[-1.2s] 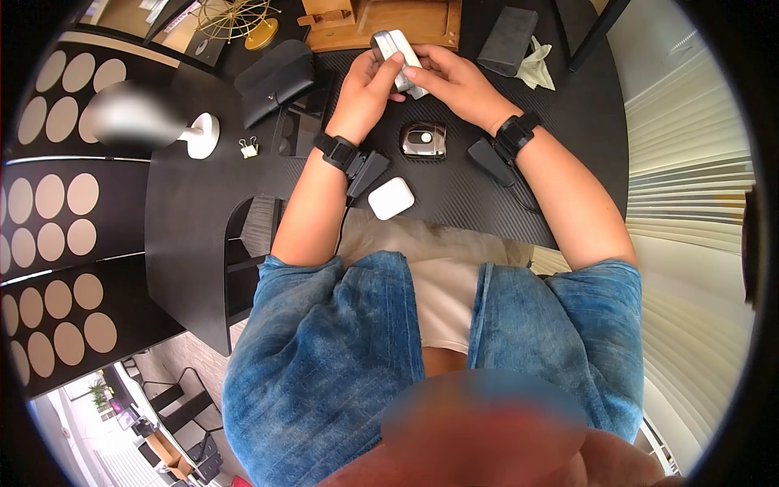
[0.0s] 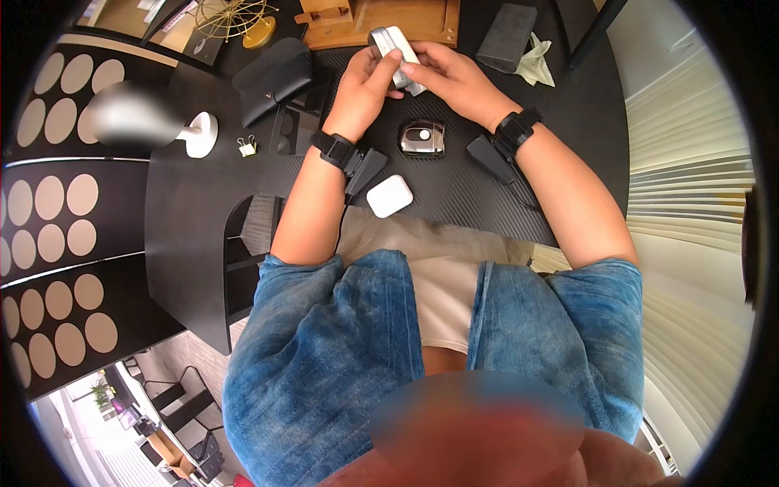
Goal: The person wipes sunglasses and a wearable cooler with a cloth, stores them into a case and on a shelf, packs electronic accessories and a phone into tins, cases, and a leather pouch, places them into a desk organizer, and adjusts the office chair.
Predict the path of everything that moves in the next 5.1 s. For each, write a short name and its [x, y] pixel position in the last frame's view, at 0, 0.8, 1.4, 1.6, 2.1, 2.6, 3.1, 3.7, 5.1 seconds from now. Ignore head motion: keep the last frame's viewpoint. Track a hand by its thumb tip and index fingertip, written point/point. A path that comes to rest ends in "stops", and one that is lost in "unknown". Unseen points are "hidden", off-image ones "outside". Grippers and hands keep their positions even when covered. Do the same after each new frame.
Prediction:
right hand: [406, 69]/[401, 53] [407, 69]/[402, 52] [406, 70]/[400, 52] [407, 70]/[401, 50] [406, 71]/[400, 50] [407, 70]/[398, 49] [425, 50]/[411, 51] [414, 60]/[405, 50] unknown

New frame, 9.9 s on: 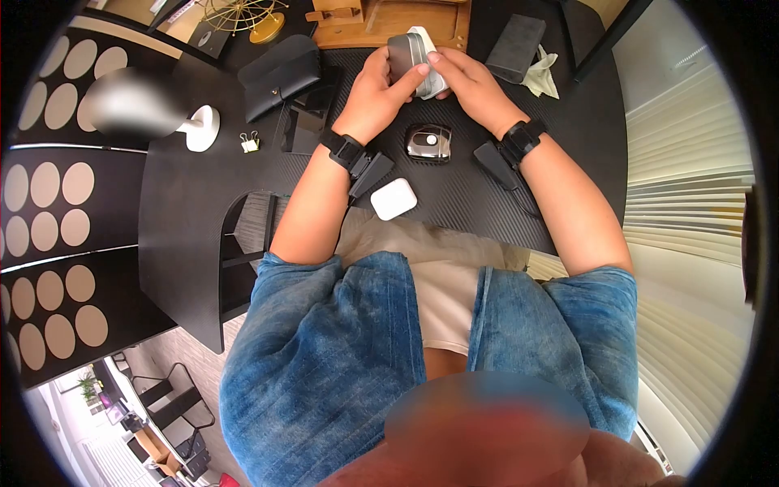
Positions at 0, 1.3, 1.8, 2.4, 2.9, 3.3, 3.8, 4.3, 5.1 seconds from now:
right hand: [432, 58]/[419, 59] [432, 57]/[419, 61] [431, 58]/[418, 60] [431, 57]/[418, 60] [431, 58]/[418, 58] [428, 62]/[416, 57] [429, 61]/[418, 55] [429, 63]/[416, 57] [421, 76]/[412, 51]

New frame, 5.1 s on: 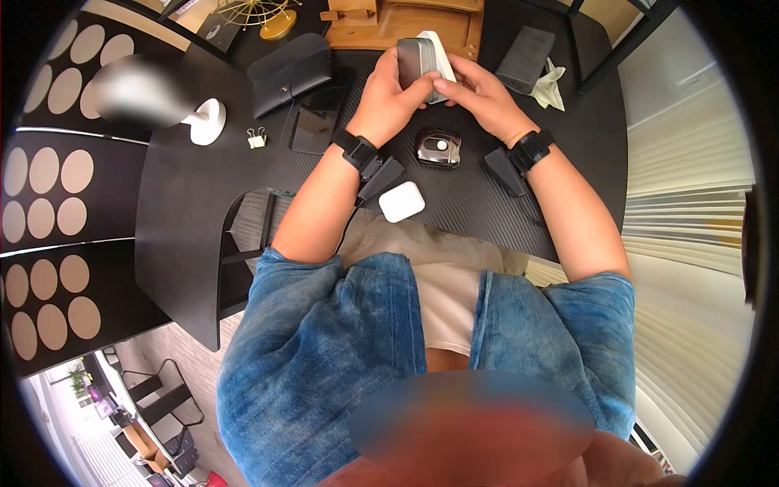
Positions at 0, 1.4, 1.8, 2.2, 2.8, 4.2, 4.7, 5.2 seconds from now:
left hand: [433, 76]/[422, 59] [426, 64]/[423, 60] [431, 68]/[420, 61] [421, 59]/[436, 68] [426, 64]/[439, 74] [423, 64]/[441, 77] [430, 68]/[445, 72] [430, 69]/[444, 72]
right hand: [436, 82]/[427, 57] [433, 87]/[430, 50] [431, 93]/[429, 46] [434, 88]/[429, 44] [438, 84]/[430, 46] [455, 65]/[441, 47] [434, 87]/[433, 48] [432, 88]/[432, 47]

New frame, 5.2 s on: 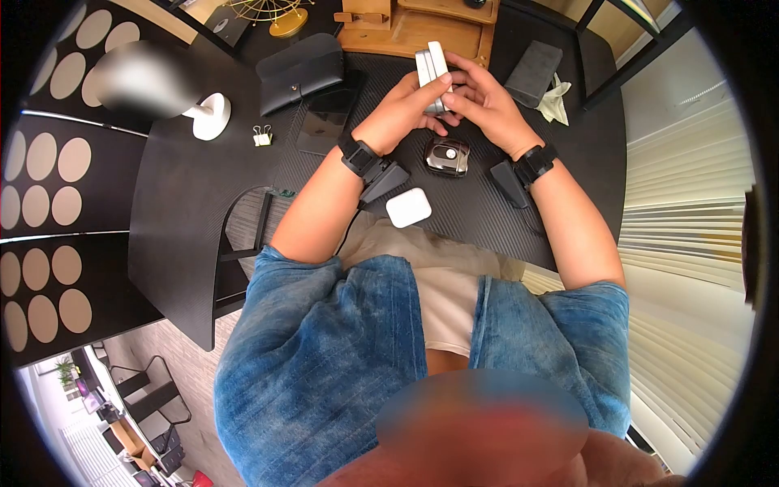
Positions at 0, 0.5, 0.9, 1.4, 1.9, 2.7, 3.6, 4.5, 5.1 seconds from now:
right hand: [446, 97]/[446, 56] [453, 90]/[448, 56] [461, 83]/[452, 57] [453, 87]/[448, 57] [449, 89]/[446, 59] stops

